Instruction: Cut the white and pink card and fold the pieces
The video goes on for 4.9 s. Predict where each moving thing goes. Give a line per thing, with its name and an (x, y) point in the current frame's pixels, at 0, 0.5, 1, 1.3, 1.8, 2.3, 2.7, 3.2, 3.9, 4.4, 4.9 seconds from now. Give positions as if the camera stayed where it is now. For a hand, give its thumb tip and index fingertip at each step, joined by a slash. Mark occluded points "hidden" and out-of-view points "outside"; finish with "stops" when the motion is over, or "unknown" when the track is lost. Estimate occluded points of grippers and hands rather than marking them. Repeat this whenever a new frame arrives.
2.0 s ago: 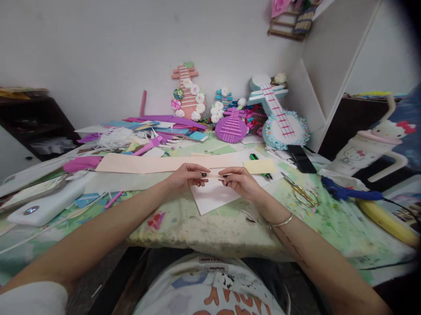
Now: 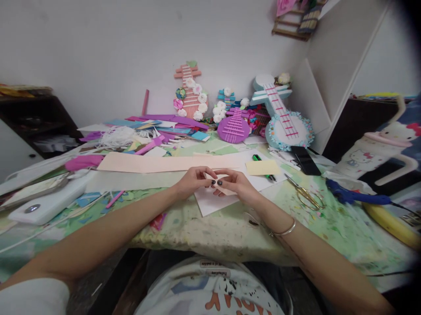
small folded pink card piece: (216, 182) (218, 183) (219, 182) (220, 179) (220, 178) (221, 177) (221, 177) (222, 178) (223, 179) (224, 177) (223, 176)
right hand: (219, 181)/(212, 173) (214, 185)/(212, 173) (223, 175)/(220, 163) (225, 179)/(224, 174) (225, 176)/(227, 174) (225, 175)/(227, 174) (225, 174)/(228, 173) (221, 180)/(225, 172) (222, 182)/(222, 178) (232, 173)/(233, 170) (233, 172)/(234, 169)

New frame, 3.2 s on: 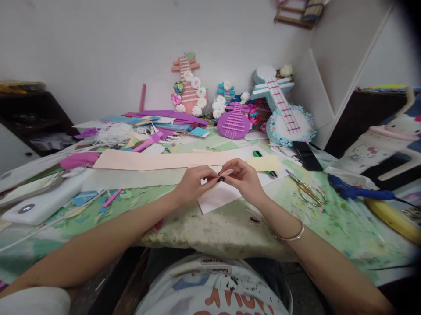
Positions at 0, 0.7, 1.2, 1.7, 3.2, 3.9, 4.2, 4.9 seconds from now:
left hand: (219, 179)/(218, 182) (219, 181)/(219, 183) (217, 177)/(212, 176) (215, 175)/(215, 175) (221, 181)/(218, 181) (220, 181)/(217, 175) (217, 178)/(214, 177) (215, 174)/(207, 173)
right hand: (222, 177)/(226, 169) (223, 179)/(222, 175) (233, 170)/(233, 166) (233, 169)/(235, 166) (226, 178)/(223, 178) (229, 174)/(225, 175) stops

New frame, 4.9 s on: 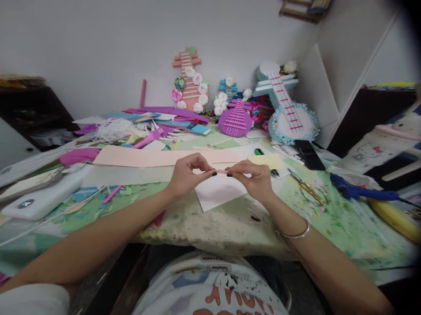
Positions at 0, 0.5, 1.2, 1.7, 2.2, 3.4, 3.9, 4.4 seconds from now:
left hand: (216, 172)/(208, 171) (220, 177)/(219, 173) (217, 171)/(215, 171) (216, 168)/(212, 169) (214, 167)/(211, 170) (218, 170)/(217, 168) (219, 173)/(217, 169) (221, 177)/(216, 173)
right hand: (231, 172)/(226, 171) (227, 176)/(222, 175) (228, 173)/(227, 172) (232, 169)/(232, 164) (234, 168)/(235, 167) (225, 175)/(222, 178) (224, 175)/(222, 179) (222, 178)/(221, 181)

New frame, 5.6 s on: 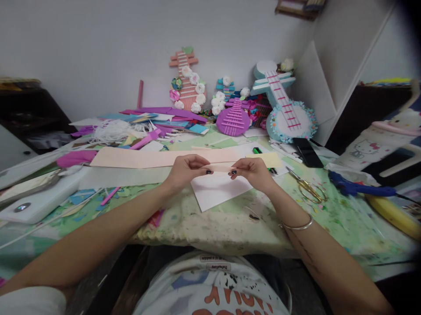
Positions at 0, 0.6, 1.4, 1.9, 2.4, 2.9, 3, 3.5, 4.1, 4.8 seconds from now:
small folded pink card piece: (220, 167) (220, 171) (218, 170) (220, 176) (222, 178) (222, 186) (222, 187) (220, 183) (218, 176) (215, 170)
left hand: (213, 172)/(208, 165) (214, 174)/(214, 167) (217, 173)/(208, 164) (219, 174)/(219, 174) (217, 170)/(217, 172) (216, 171)/(213, 173) (216, 172)/(213, 174) (214, 172)/(212, 172) (210, 166)/(207, 165) (212, 169)/(207, 167)
right hand: (231, 171)/(231, 172) (219, 177)/(218, 166) (227, 171)/(222, 174) (221, 173)/(221, 176) (221, 169)/(224, 172) (218, 173)/(222, 174) (216, 174)/(220, 175) (216, 176)/(220, 174) (210, 188)/(217, 174) (218, 176)/(218, 177)

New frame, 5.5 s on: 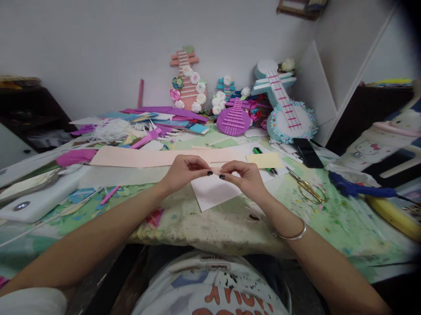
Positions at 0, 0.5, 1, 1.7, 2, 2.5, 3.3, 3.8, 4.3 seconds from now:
left hand: (213, 173)/(210, 171) (216, 177)/(211, 176) (214, 176)/(209, 176) (214, 178)/(207, 174) (214, 177)/(210, 172) (207, 169)/(211, 159) (212, 167)/(207, 165) (210, 166)/(207, 166) (211, 168)/(208, 170)
right hand: (220, 176)/(222, 175) (217, 177)/(220, 178) (217, 178)/(222, 177) (218, 178)/(222, 179) (217, 180)/(220, 174) (225, 171)/(227, 164) (227, 168)/(231, 168) (227, 168)/(231, 169) (227, 170)/(225, 168)

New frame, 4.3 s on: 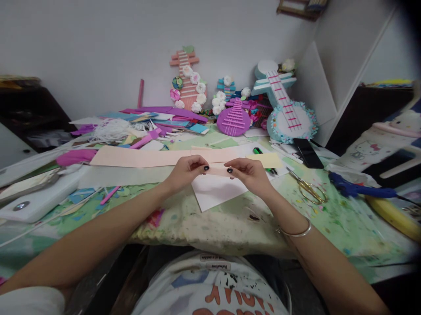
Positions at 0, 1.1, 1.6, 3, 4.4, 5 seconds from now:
small folded pink card piece: (218, 169) (217, 177) (216, 173) (241, 158) stops
left hand: (211, 168)/(208, 170) (217, 180)/(212, 174) (211, 175)/(207, 170) (199, 166)/(202, 167) (217, 186)/(218, 189) (216, 185)/(219, 188)
right hand: (227, 170)/(225, 168) (221, 179)/(219, 181) (227, 175)/(222, 177) (241, 160)/(241, 152) unknown

